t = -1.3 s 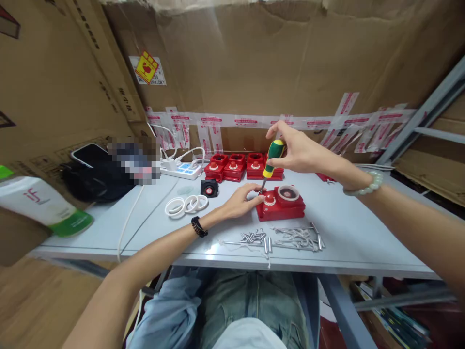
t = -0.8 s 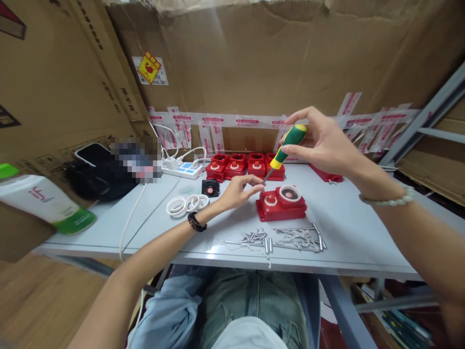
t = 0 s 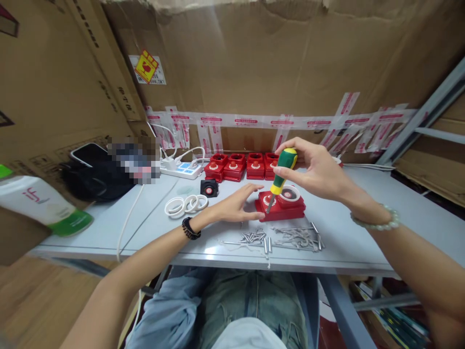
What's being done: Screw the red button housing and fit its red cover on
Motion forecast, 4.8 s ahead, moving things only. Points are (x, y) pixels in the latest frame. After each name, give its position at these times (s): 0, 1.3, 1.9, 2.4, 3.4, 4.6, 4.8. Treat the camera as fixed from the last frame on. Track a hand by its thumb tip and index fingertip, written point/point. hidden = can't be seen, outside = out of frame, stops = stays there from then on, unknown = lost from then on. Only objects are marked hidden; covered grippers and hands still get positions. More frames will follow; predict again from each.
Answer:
green and yellow screwdriver: (282, 172) (276, 178) stops
left hand: (263, 217)/(267, 190) (279, 214)/(274, 193) (274, 213)/(272, 196) stops
right hand: (276, 171)/(278, 157) (267, 167)/(276, 168) (268, 177)/(267, 169) (271, 181)/(266, 171) (272, 173)/(268, 159) (272, 183)/(262, 157) (274, 178)/(265, 155)

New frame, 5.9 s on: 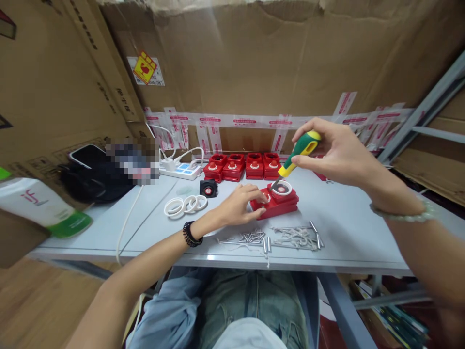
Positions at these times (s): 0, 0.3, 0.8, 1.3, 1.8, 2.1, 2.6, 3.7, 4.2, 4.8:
green and yellow screwdriver: (298, 154) (312, 151) (310, 155) (314, 154) (314, 154) (315, 155) (334, 156) (332, 157) (326, 158) (323, 159)
red housing cover: (277, 197) (277, 196) (278, 196) (276, 196) (276, 196) (276, 196) (278, 196) (301, 160) (296, 161) (294, 163)
white plastic ring: (282, 188) (282, 188) (282, 188) (282, 188) (282, 188) (282, 188) (282, 188) (311, 151) (306, 153) (303, 156)
left hand: (264, 210)/(266, 206) (267, 208)/(262, 208) (271, 200)/(259, 207) (252, 189)/(247, 192) (223, 205)/(219, 206) (244, 238)/(236, 235) (273, 214)/(272, 183) (291, 198)/(292, 189) (227, 179)/(229, 177) (189, 180)/(191, 178)
right hand: (293, 161)/(295, 145) (306, 152)/(318, 140) (305, 154)/(315, 145) (308, 150)/(320, 144) (307, 152)/(317, 146) (307, 153)/(318, 144) (309, 151)/(317, 145) (304, 160)/(310, 152) (300, 162)/(306, 155) (297, 164)/(303, 156)

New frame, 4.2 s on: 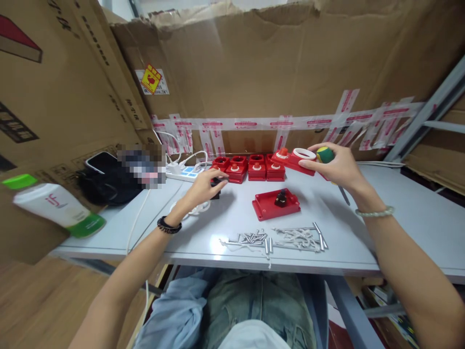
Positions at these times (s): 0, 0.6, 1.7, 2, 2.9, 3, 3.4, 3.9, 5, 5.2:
green and yellow screwdriver: (326, 157) (323, 159) (296, 178) (301, 179) (283, 197) (282, 197) (293, 183) (295, 183) (288, 194) (294, 185)
red housing cover: (296, 161) (293, 163) (270, 172) (279, 177) (262, 194) (261, 194) (272, 180) (273, 178) (264, 190) (271, 180)
white plastic ring: (304, 153) (301, 156) (260, 165) (267, 178) (250, 191) (250, 189) (262, 178) (262, 176) (254, 186) (260, 180)
left hand: (228, 181)/(230, 179) (193, 182)/(195, 180) (275, 187)/(263, 158) (276, 197)/(273, 162) (253, 170)/(256, 192) (248, 167)/(251, 198) (261, 188)/(267, 163) (262, 193)/(262, 162) (249, 174)/(254, 167) (262, 199)/(265, 169)
right hand: (300, 162)/(306, 155) (296, 164)/(304, 156) (273, 190)/(274, 161) (276, 193)/(277, 169) (270, 200)/(265, 179) (270, 197)/(264, 178) (269, 196)/(276, 164) (270, 196)/(280, 162) (269, 200)/(269, 172) (269, 198)/(277, 164)

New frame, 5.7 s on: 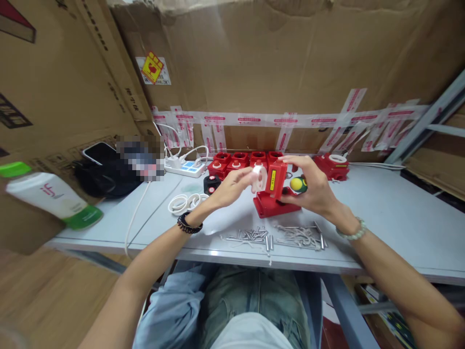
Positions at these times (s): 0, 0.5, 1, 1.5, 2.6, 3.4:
green and yellow screwdriver: (299, 185) (300, 184) (296, 185) (296, 185) (296, 184) (328, 162)
white plastic ring: (259, 178) (188, 177) (182, 195) (186, 202) (174, 199) (173, 198)
left hand: (260, 176)/(260, 178) (200, 185)/(195, 174) (194, 202)/(192, 188) (198, 209)/(195, 205) (191, 200)/(187, 195) (277, 203)/(277, 172)
right hand: (276, 194)/(283, 162) (276, 192)/(284, 161) (275, 193)/(282, 164) (275, 194)/(281, 163) (275, 194)/(281, 162) (299, 169)/(306, 146)

